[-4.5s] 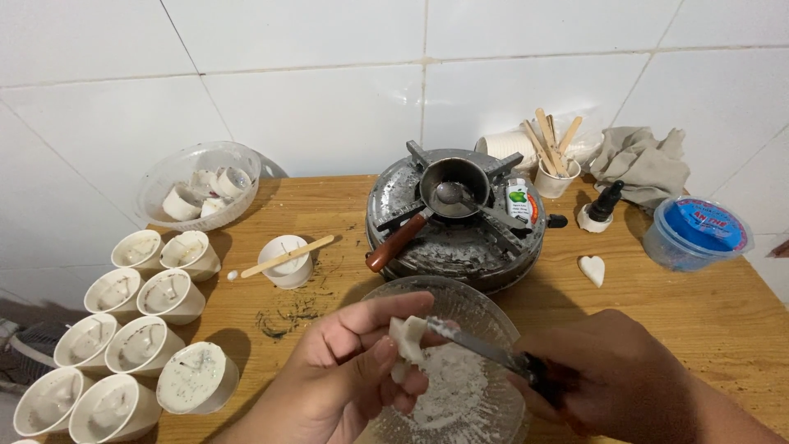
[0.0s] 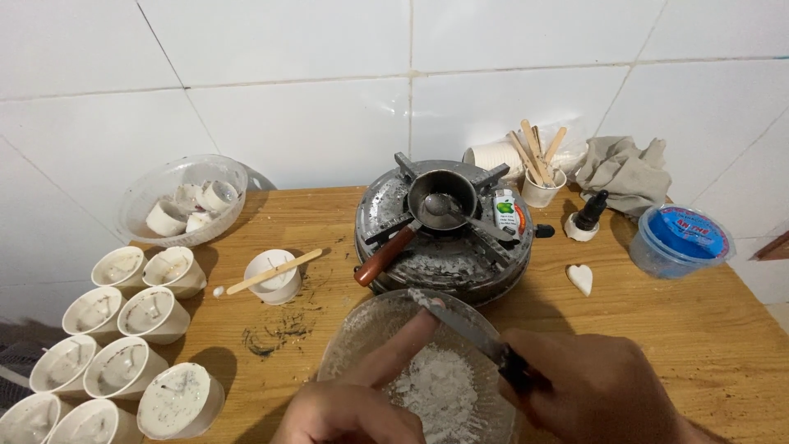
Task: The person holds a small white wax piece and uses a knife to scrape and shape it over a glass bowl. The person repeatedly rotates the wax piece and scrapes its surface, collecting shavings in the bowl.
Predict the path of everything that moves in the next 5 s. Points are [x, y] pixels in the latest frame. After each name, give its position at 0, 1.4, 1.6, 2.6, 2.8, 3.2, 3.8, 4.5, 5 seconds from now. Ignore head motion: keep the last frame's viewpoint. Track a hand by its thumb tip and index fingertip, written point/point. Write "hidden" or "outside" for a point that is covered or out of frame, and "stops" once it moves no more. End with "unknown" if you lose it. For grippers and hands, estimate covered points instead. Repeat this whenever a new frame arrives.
scissors with black and orange handles: [499, 354] [518, 347] [527, 347] [541, 335] [548, 334] [518, 359] [547, 369] [497, 343] [488, 369]
small white wax piece: hidden hidden hidden hidden hidden hidden hidden [329, 409] [364, 416]
left hand: outside [433, 396]/[434, 395] [429, 385]/[424, 388] [411, 389]/[416, 392] [387, 378]/[395, 373] [417, 421]/[431, 438] [389, 393]/[406, 394] [322, 404]/[342, 363] [365, 409]/[366, 349]
right hand: [513, 377]/[526, 377] [556, 358]/[571, 352] [572, 364]/[578, 345] [569, 368]/[565, 323] [563, 369]/[572, 339] [541, 341]/[512, 410] [588, 366]/[568, 414] [508, 365]/[521, 358] [503, 380]/[515, 374]

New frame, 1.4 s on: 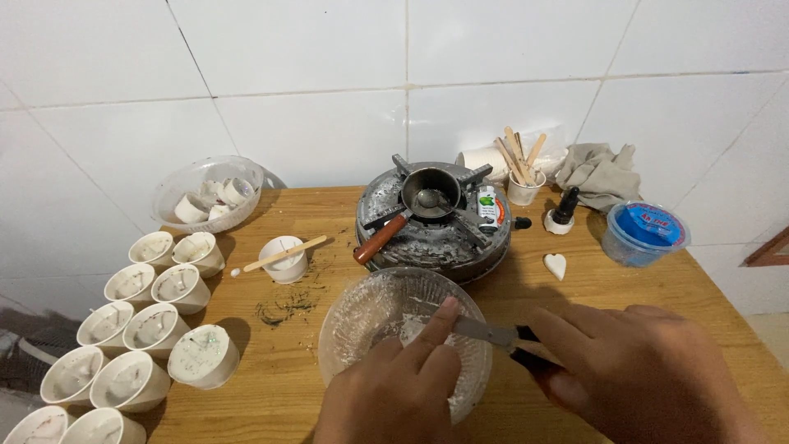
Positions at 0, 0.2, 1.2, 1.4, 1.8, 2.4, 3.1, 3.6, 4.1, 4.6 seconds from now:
scissors with black and orange handles: [510, 340] [520, 342] [533, 330] [540, 330] [509, 349] [537, 360] [492, 338] [484, 363] [505, 351] [541, 376]
small white wax piece: hidden hidden hidden hidden hidden hidden [334, 385] [365, 391] [340, 346] [330, 370]
left hand: [430, 383]/[431, 381] [427, 374]/[421, 375] [410, 377]/[414, 378] [388, 365]/[395, 360] [414, 400]/[425, 411] [389, 375]/[403, 374] [328, 380]/[346, 345] [366, 385]/[368, 333] [372, 356]/[349, 302] [344, 379]/[376, 367]
right hand: [547, 351]/[559, 344] [562, 358]/[567, 339] [559, 361]/[555, 319] [553, 362]/[563, 335] [530, 332]/[503, 396] [575, 356]/[557, 402] [502, 359]/[514, 352] [498, 373]/[509, 368] [485, 384]/[504, 383] [538, 378]/[537, 418]

